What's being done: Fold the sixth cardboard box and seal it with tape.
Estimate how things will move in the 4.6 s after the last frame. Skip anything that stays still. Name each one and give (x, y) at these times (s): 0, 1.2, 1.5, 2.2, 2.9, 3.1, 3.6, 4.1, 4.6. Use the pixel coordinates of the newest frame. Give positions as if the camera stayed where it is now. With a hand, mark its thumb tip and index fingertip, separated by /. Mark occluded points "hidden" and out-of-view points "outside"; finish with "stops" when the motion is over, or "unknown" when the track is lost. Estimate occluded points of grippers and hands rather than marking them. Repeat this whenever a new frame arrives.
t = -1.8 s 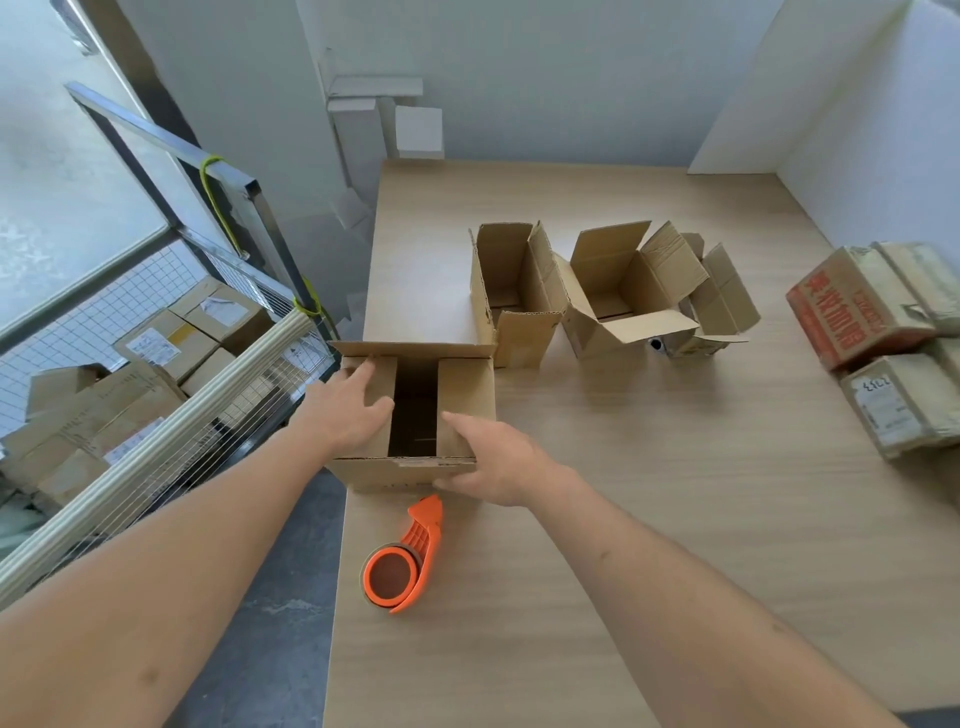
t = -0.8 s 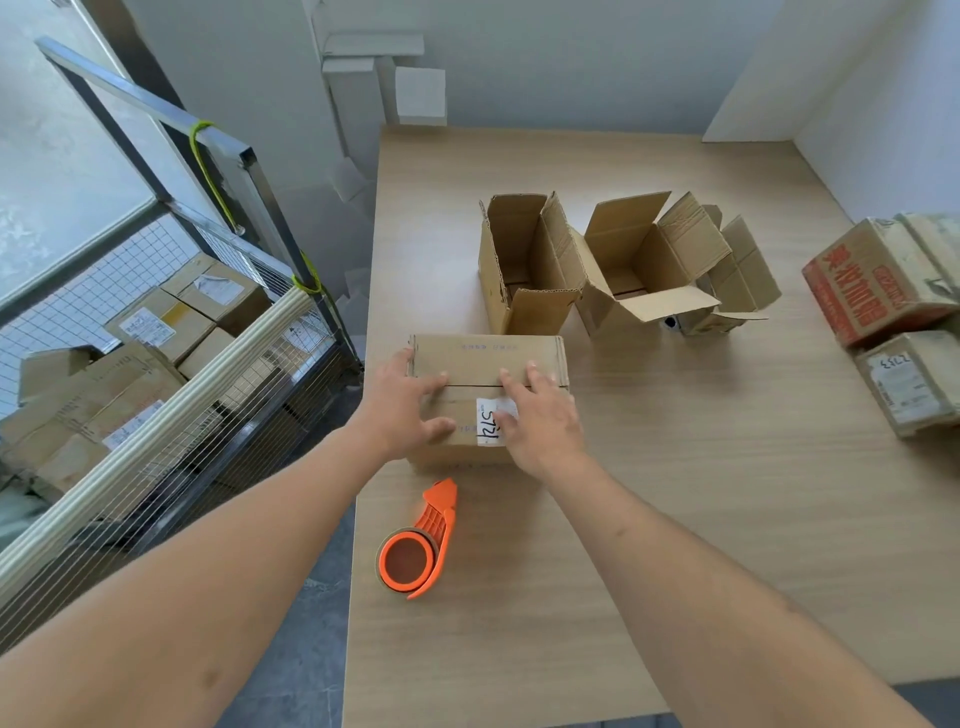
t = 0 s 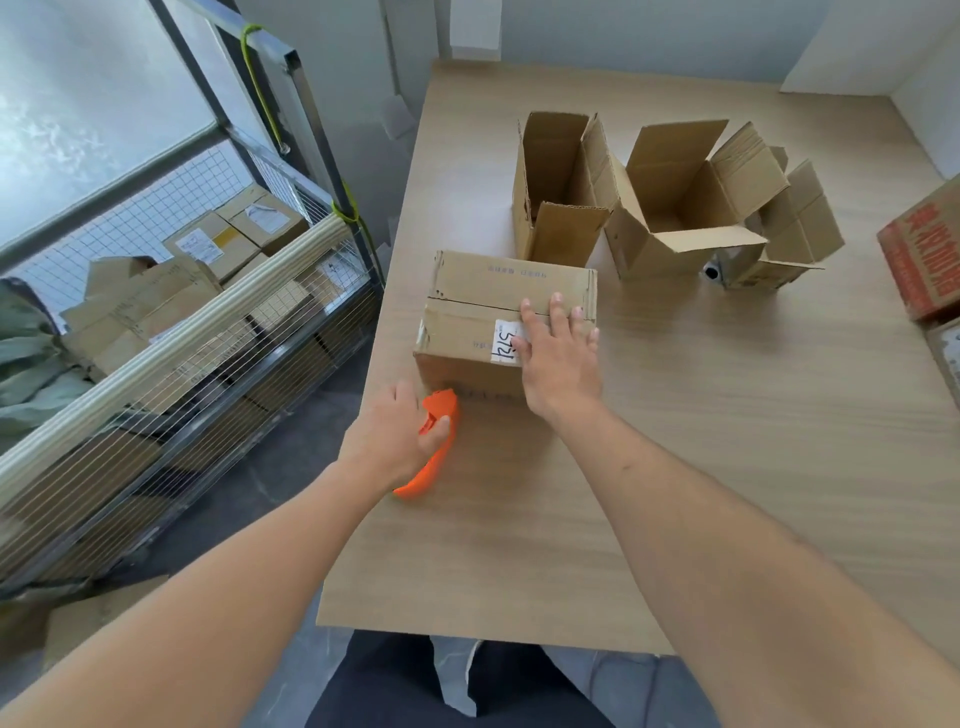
cardboard box with white label: (504, 323) (485, 358) (484, 355) (490, 363) stops
orange tape dispenser: (425, 444) (395, 352) (435, 333) (444, 335) (437, 329) (456, 331) (470, 323) (473, 326) (483, 328)
left hand: (444, 415)/(412, 413) (379, 393)/(409, 310) (395, 364)/(463, 302) (419, 360)/(478, 298) (437, 320)/(471, 271) (463, 326)/(495, 277) (478, 315)/(500, 268) (485, 316)/(506, 272) (487, 316)/(509, 278)
right hand: (523, 334)/(531, 300) (499, 372)/(504, 332) (504, 360)/(514, 330) (503, 321)/(504, 326) (554, 323)/(549, 325) (569, 331)/(563, 337) (583, 336)/(578, 340) (608, 335)/(603, 335) (571, 346)/(593, 344)

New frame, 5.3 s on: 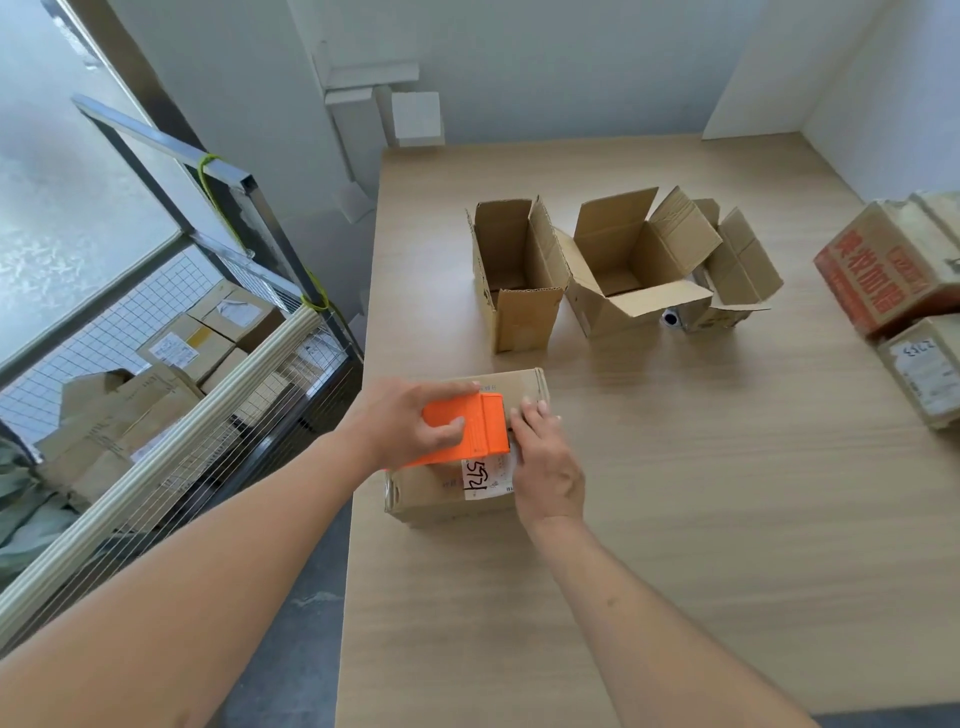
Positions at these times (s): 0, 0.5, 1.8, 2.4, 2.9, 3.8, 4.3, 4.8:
cardboard box with white label: (470, 447) (477, 444) (465, 443) (471, 439) (475, 440) (488, 435) (484, 429) (478, 456)
orange tape dispenser: (454, 429) (395, 430) (312, 457) (315, 471) (284, 487) (349, 487) (325, 463) (318, 434)
left hand: (463, 417)/(475, 380) (415, 411)/(440, 386) (321, 441)/(345, 405) (319, 462)/(347, 423) (300, 471)/(330, 438) (385, 462)/(385, 452) (339, 448)/(344, 406) (307, 437)/(321, 396)
right hand: (522, 440)/(516, 409) (521, 439)/(523, 409) (515, 433)/(522, 401) (400, 432)/(497, 406) (395, 440)/(506, 404) (393, 453)/(495, 412) (407, 460)/(488, 406) (465, 532)/(469, 430)

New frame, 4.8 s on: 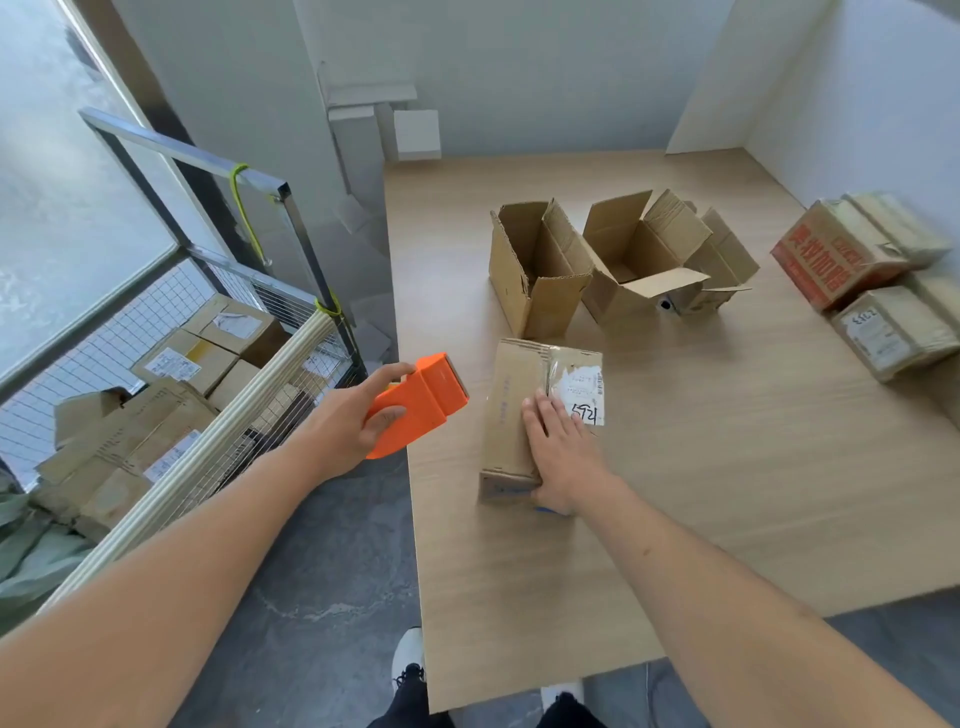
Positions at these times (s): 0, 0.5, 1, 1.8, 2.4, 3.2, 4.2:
cardboard box with white label: (540, 420) (567, 443) stops
orange tape dispenser: (413, 404) (478, 434) (510, 447) (533, 469) (516, 476) (547, 507) (511, 536)
left hand: (403, 407)/(412, 369) (453, 466)/(498, 435) (462, 485)/(536, 465) (477, 492)/(556, 493) (496, 494)/(503, 443) (549, 499)/(548, 433) (530, 522)/(525, 460)
right hand: (535, 489)/(531, 397) (575, 411)/(555, 400) (573, 388)/(547, 387) (525, 405)/(515, 405) (551, 438)/(562, 433) (588, 469)/(597, 468) (654, 480)/(662, 482)

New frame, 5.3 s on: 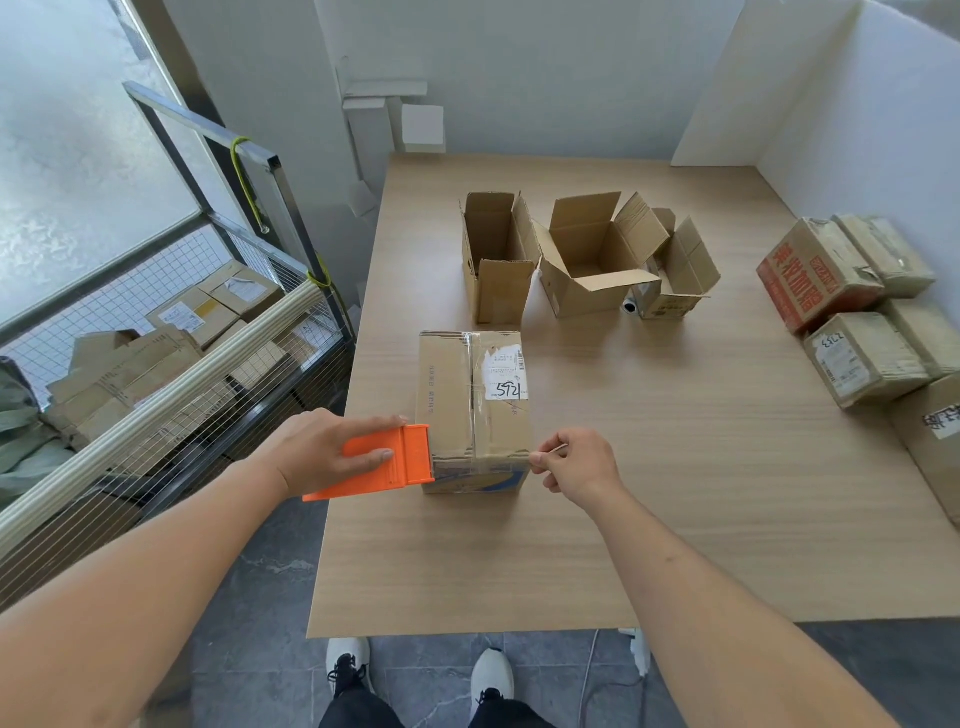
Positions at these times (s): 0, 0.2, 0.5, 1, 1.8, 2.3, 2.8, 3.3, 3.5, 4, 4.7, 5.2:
cardboard box with white label: (474, 410) (474, 410) (474, 410) (474, 410) (470, 401) (463, 401) (465, 398) (467, 401) (467, 399) (472, 395) (467, 421) (434, 391)
orange tape dispenser: (375, 461) (374, 458) (376, 455) (391, 453) (377, 463) (333, 460) (339, 460) (338, 481) (339, 470) (327, 435) (322, 389) (322, 372)
left hand: (384, 452)/(404, 413) (386, 448)/(405, 410) (390, 445)/(409, 408) (399, 448)/(417, 409) (380, 454)/(400, 417) (339, 453)/(362, 418) (352, 450)/(372, 418) (357, 464)/(374, 444) (353, 453)/(369, 429) (329, 425)/(344, 389) (315, 390)/(326, 347) (294, 395)/(334, 359)
right hand: (536, 461)/(543, 461) (533, 458)/(547, 438) (528, 450)/(549, 454) (529, 457)/(522, 458) (451, 434)/(481, 397) (419, 449)/(477, 396) (413, 448)/(476, 395) (404, 452)/(476, 396) (409, 454)/(477, 398) (439, 478)/(476, 388) (355, 446)/(435, 403) (424, 464)/(419, 399)

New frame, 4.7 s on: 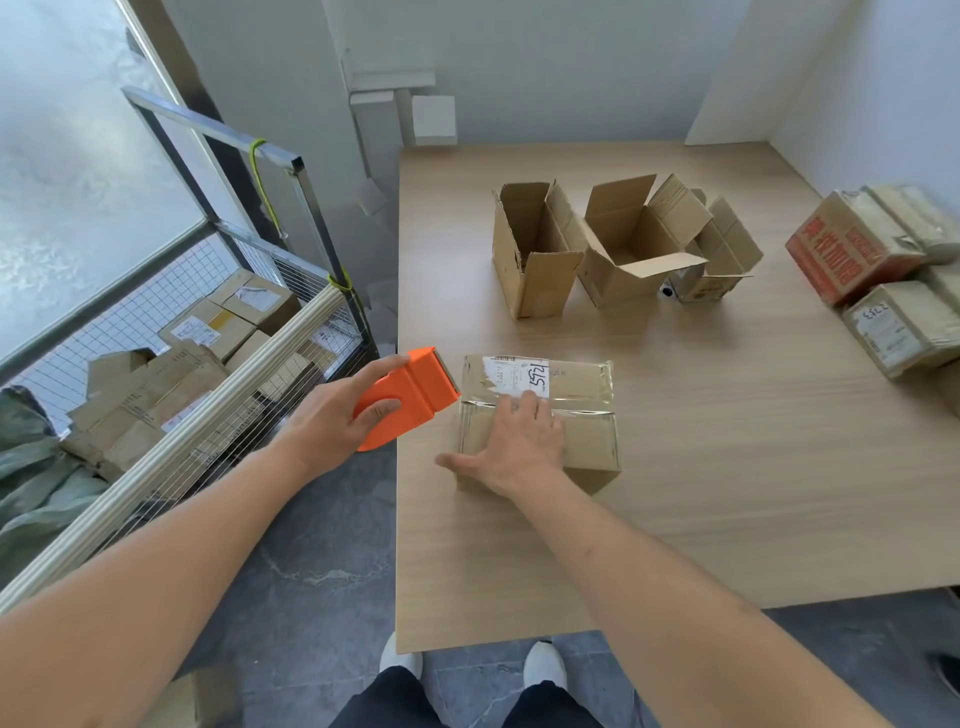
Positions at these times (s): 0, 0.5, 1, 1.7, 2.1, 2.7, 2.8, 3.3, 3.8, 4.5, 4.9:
cardboard box with white label: (540, 420) (498, 392) (507, 404) stops
orange tape dispenser: (402, 399) (399, 382) (421, 384) (436, 397) (438, 405) (444, 411) (446, 416) (459, 456) (442, 499) (450, 507) (451, 500)
left hand: (396, 401)/(402, 355) (367, 407)/(414, 367) (391, 414)/(445, 395) (413, 419)/(435, 396) (413, 430)/(432, 404) (422, 434)/(443, 413) (411, 436)/(448, 411) (446, 474)/(477, 418) (432, 508)/(452, 442) (446, 518)/(455, 458) (450, 512)/(455, 453)
right hand: (438, 456)/(505, 404) (500, 468)/(486, 402) (547, 420)/(513, 410) (478, 390)/(485, 392) (485, 414)/(489, 406) (519, 419)/(497, 404) (512, 423)/(500, 410) (513, 441)/(504, 428) (580, 459)/(592, 447) (604, 446)/(615, 429) (602, 443)/(597, 426)

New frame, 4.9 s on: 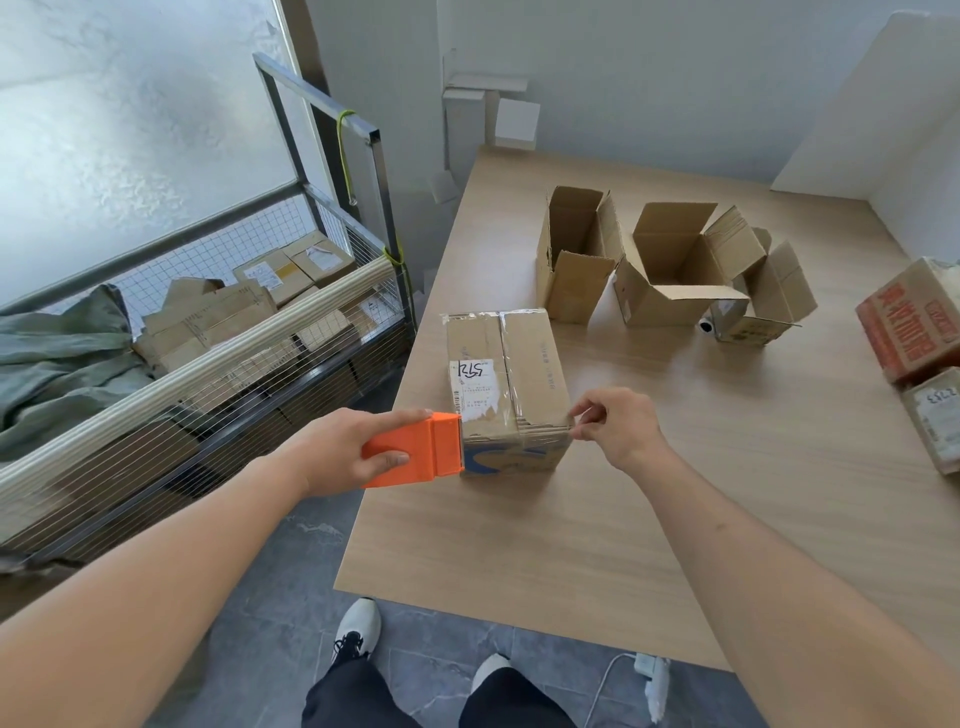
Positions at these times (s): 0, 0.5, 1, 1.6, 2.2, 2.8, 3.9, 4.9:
orange tape dispenser: (411, 449) (413, 446) (415, 442) (414, 442) (401, 444) (364, 443) (402, 447) (401, 454)
left hand: (407, 459)/(427, 407) (408, 454)/(432, 405) (408, 449)/(434, 402) (406, 447)/(431, 402) (394, 448)/(417, 405) (361, 440)/(386, 401) (423, 428)/(429, 399) (423, 422)/(425, 416)
right hand: (579, 442)/(577, 424) (571, 444)/(584, 423) (550, 451)/(563, 443) (481, 449)/(472, 431) (484, 447)/(475, 434) (480, 437)/(475, 425) (452, 434)/(471, 436) (455, 438)/(466, 440)

